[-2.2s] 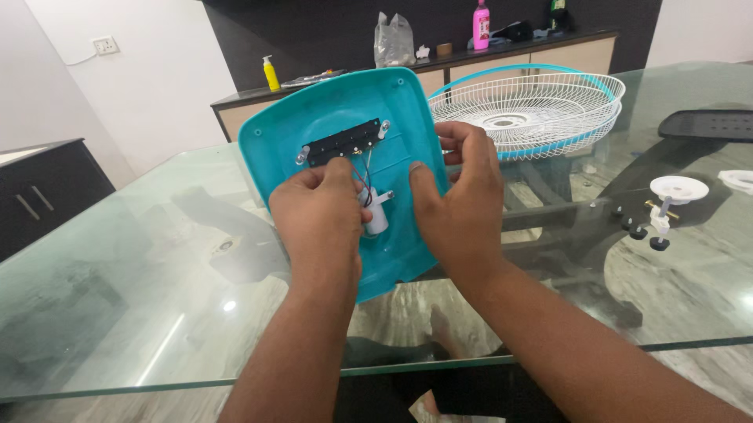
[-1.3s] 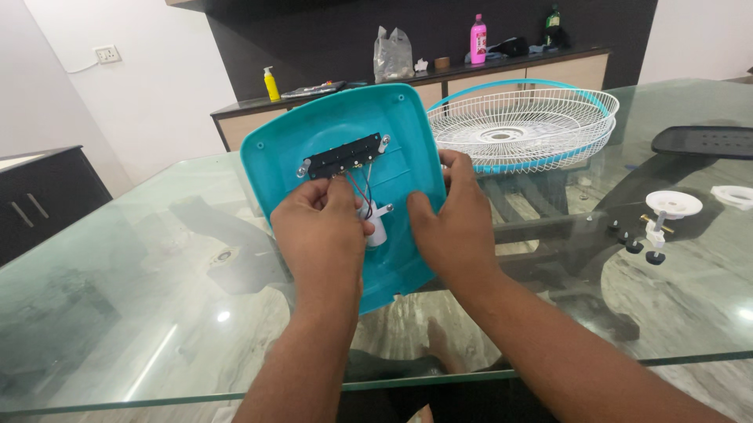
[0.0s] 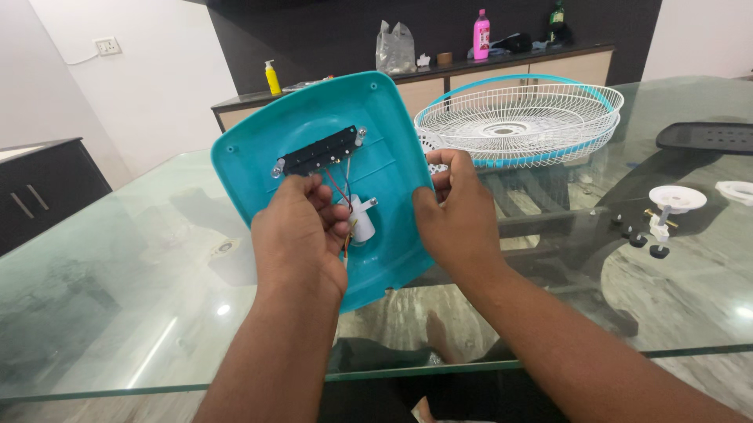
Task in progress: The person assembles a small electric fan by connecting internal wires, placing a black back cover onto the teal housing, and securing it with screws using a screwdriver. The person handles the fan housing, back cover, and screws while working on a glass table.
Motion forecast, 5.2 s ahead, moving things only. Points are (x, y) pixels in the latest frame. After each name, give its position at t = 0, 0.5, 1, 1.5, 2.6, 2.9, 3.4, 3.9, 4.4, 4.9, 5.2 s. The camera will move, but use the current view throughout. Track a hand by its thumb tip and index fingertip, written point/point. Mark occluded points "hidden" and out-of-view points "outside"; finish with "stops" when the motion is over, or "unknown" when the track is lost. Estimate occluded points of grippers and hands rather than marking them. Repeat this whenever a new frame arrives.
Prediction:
yellow screwdriver: hidden hidden hidden hidden (474, 252) (474, 252) (481, 218) (492, 205) (497, 216) (470, 220) (476, 232)
left hand: (307, 181)/(319, 183) (313, 175)/(324, 176) (315, 166)/(325, 174) (149, 212)/(188, 201) (278, 202)/(288, 207) (277, 205)/(296, 224) (281, 212)/(299, 230) (311, 230)/(312, 241) (312, 231)/(312, 242) (318, 235)/(321, 244) (320, 234)/(320, 243)
right hand: (421, 188)/(431, 161) (424, 189)/(423, 169) (410, 185)/(423, 159) (427, 157)/(424, 159) (501, 172)/(511, 153) (465, 229)/(493, 211) (488, 218)/(480, 211) (480, 217)/(498, 207) (480, 224)/(482, 222) (460, 241)/(461, 212) (455, 234)/(469, 232)

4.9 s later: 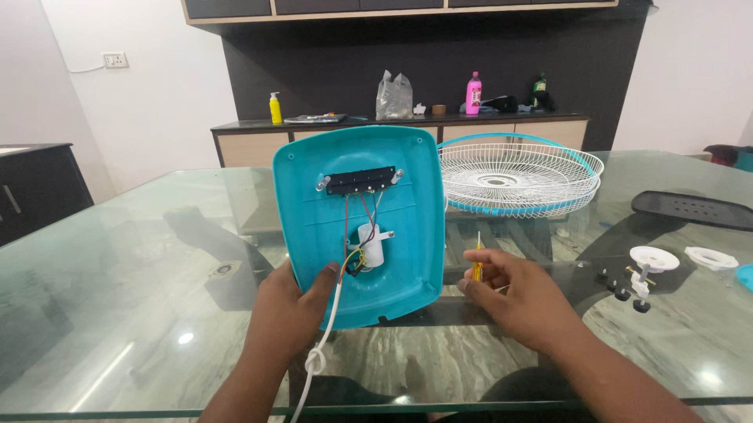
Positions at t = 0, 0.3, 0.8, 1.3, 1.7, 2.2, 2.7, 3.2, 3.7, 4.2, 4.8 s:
teal fan housing: (362, 227) (362, 226) (361, 224) (364, 225) (362, 224) (342, 227) (357, 229) (363, 226) stops
yellow screwdriver: (478, 266) (482, 278) (470, 273) (480, 281) (474, 277) (473, 277) (490, 238) (445, 280) (437, 275) stops
left hand: (329, 265)/(329, 275) (331, 265)/(328, 273) (329, 256)/(327, 269) (329, 251)/(314, 253) (317, 257)/(317, 255) (300, 257)/(293, 259) (332, 262)/(319, 263) (345, 269)/(326, 259) stops
right hand: (464, 284)/(464, 256) (460, 277)/(471, 276) (480, 279)/(483, 270) (495, 257)/(480, 257) (474, 265)/(472, 260) (476, 267)/(473, 264) (505, 247)/(506, 240) (442, 286)/(440, 254) (438, 284)/(432, 253) (441, 280)/(437, 250) (441, 279)/(437, 248)

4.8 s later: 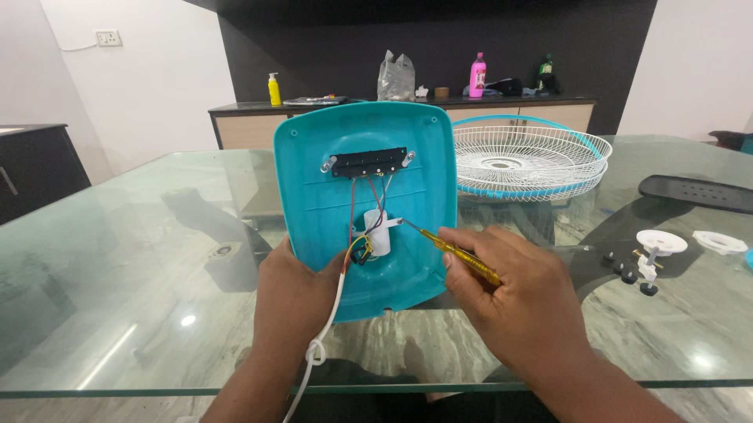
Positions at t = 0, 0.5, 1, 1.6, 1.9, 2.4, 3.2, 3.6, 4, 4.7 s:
teal fan housing: (368, 209) (375, 211) (375, 214) (363, 210) (364, 216) (353, 208) (373, 211) (372, 213) (371, 210) (356, 207)
yellow screwdriver: (458, 253) (449, 251) (435, 242) (528, 259) (529, 269) (537, 285) stops
black vented back cover: (702, 193) (702, 193) (702, 193) (702, 193) (702, 193) (702, 193) (696, 192) (689, 76) (556, 121) (493, 176)
left hand: (349, 253)/(331, 243) (353, 254)/(326, 248) (357, 256)/(331, 251) (345, 258)/(331, 252) (341, 256)/(322, 244) (328, 254)/(319, 250) (343, 256)/(311, 228) (339, 252)/(307, 223) (338, 244)/(300, 216) (368, 286)/(288, 275)
right hand: (449, 264)/(445, 232) (443, 257)/(445, 235) (448, 229)/(452, 234) (535, 271)/(535, 255) (523, 284)/(536, 265) (613, 249)/(621, 236) (720, 219)/(707, 215) (748, 101)/(741, 97) (628, 209)/(641, 169) (539, 247)/(531, 218)

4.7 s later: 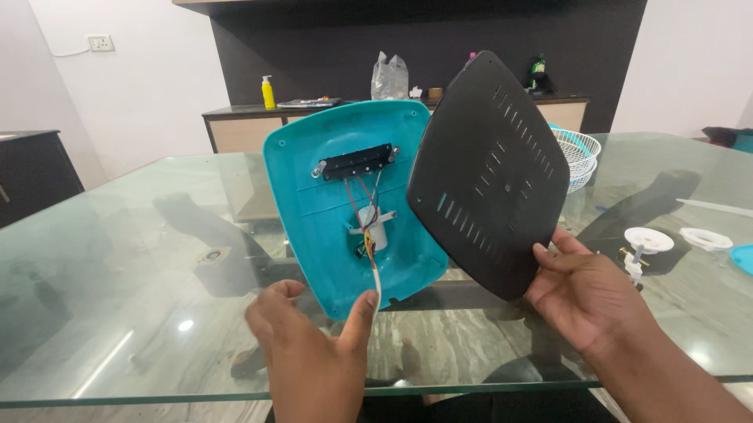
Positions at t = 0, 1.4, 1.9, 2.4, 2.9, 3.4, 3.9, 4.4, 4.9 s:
teal fan housing: (355, 208) (381, 309) (322, 187) (318, 135) (312, 115) (310, 107) (322, 117) (309, 122) (298, 130)
black vented back cover: (491, 176) (410, 174) (484, 174) (418, 186) (412, 168) (402, 153) (422, 154) (404, 157) (399, 165)
left hand: (368, 288)/(288, 277) (301, 217)/(299, 225) (252, 238)/(296, 247) (281, 234)/(329, 225) (288, 223)/(343, 206) (360, 228)/(372, 214) (340, 224)/(365, 207) (323, 221)/(369, 210) (323, 217)/(366, 205)
right hand: (539, 246)/(531, 217) (493, 140)/(496, 111) (587, 154)/(595, 124) (496, 123)/(497, 90) (477, 102)/(479, 74) (462, 71)/(464, 45) (487, 72)/(481, 57) (449, 70)/(458, 54) (440, 73)/(445, 56)

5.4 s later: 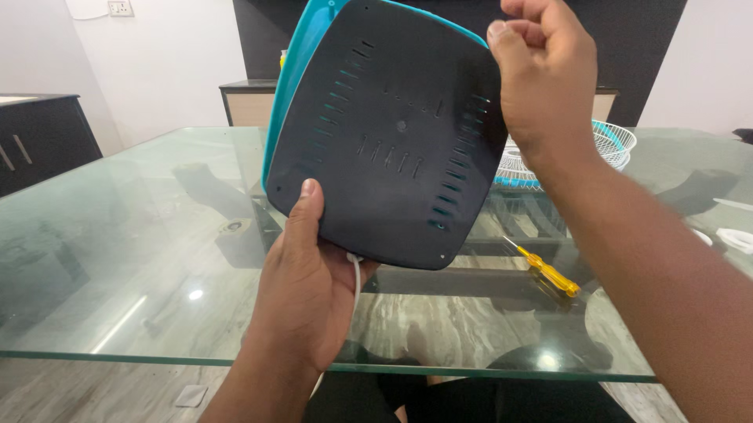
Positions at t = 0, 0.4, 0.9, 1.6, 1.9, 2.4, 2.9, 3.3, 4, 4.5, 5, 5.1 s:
teal fan housing: (292, 71) (320, 58) (328, 58) (356, 31) (351, 35) (314, 67) (296, 71) (277, 78) (269, 91) (304, 28) hidden hidden
black vented back cover: (392, 132) (398, 155) (407, 171) (419, 170) (418, 172) (404, 195) (392, 197) (388, 194) (383, 201) (316, 173) (329, 193) (349, 188)
left hand: (303, 186)/(348, 182) (301, 211)/(341, 199) (331, 175)/(293, 128) (351, 170)/(302, 126) (353, 168)/(301, 123) (349, 145)/(299, 117) (345, 121)/(295, 72) (334, 117)/(283, 77) (315, 107)/(291, 119) (187, 151)/(214, 168) (227, 230)/(262, 240) (247, 224)/(254, 243)
right hand: (497, 25)/(502, 6) (460, 155)/(460, 147) (466, 160)/(460, 161) (496, 139)/(488, 152) (498, 137)/(486, 172) (485, 145)/(479, 180) (476, 120)/(467, 167) (466, 92)/(454, 140) (468, 89)/(455, 152) (442, 164)/(426, 189) (442, 180)/(425, 201) (456, 170)/(436, 190)

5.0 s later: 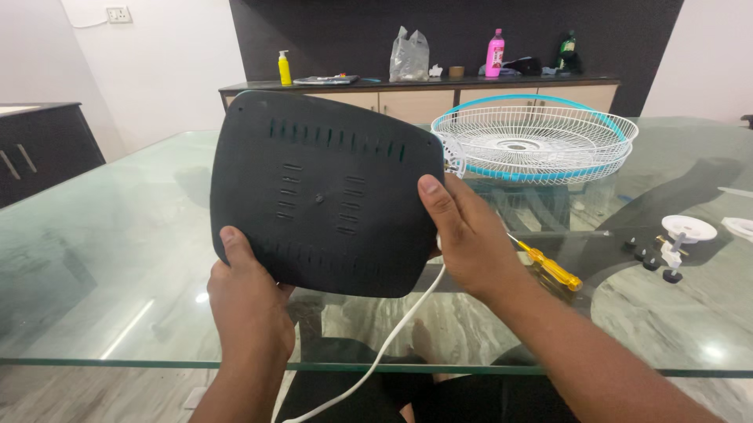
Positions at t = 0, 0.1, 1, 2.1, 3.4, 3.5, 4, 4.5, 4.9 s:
teal fan housing: hidden hidden hidden hidden (315, 327) (318, 326) (309, 313) hidden hidden
black vented back cover: (322, 196) (342, 190) (356, 221) (360, 221) (409, 221) (412, 223) (412, 223) (382, 226) (388, 235)
left hand: (223, 236)/(258, 245) (242, 230)/(251, 248) (437, 133)/(400, 151) (436, 163)/(396, 146) (350, 125)/(343, 163) (354, 127)/(343, 166) (401, 145)/(345, 124) (436, 160)/(410, 112) (452, 192)/(450, 136)
right hand: (432, 180)/(418, 201) (446, 170)/(429, 189) (441, 232)/(448, 184) (515, 184)/(498, 184) (483, 129)/(463, 129) (484, 130)/(464, 130) (501, 142)/(475, 153) (486, 232)/(478, 268) (586, 245)/(571, 243)

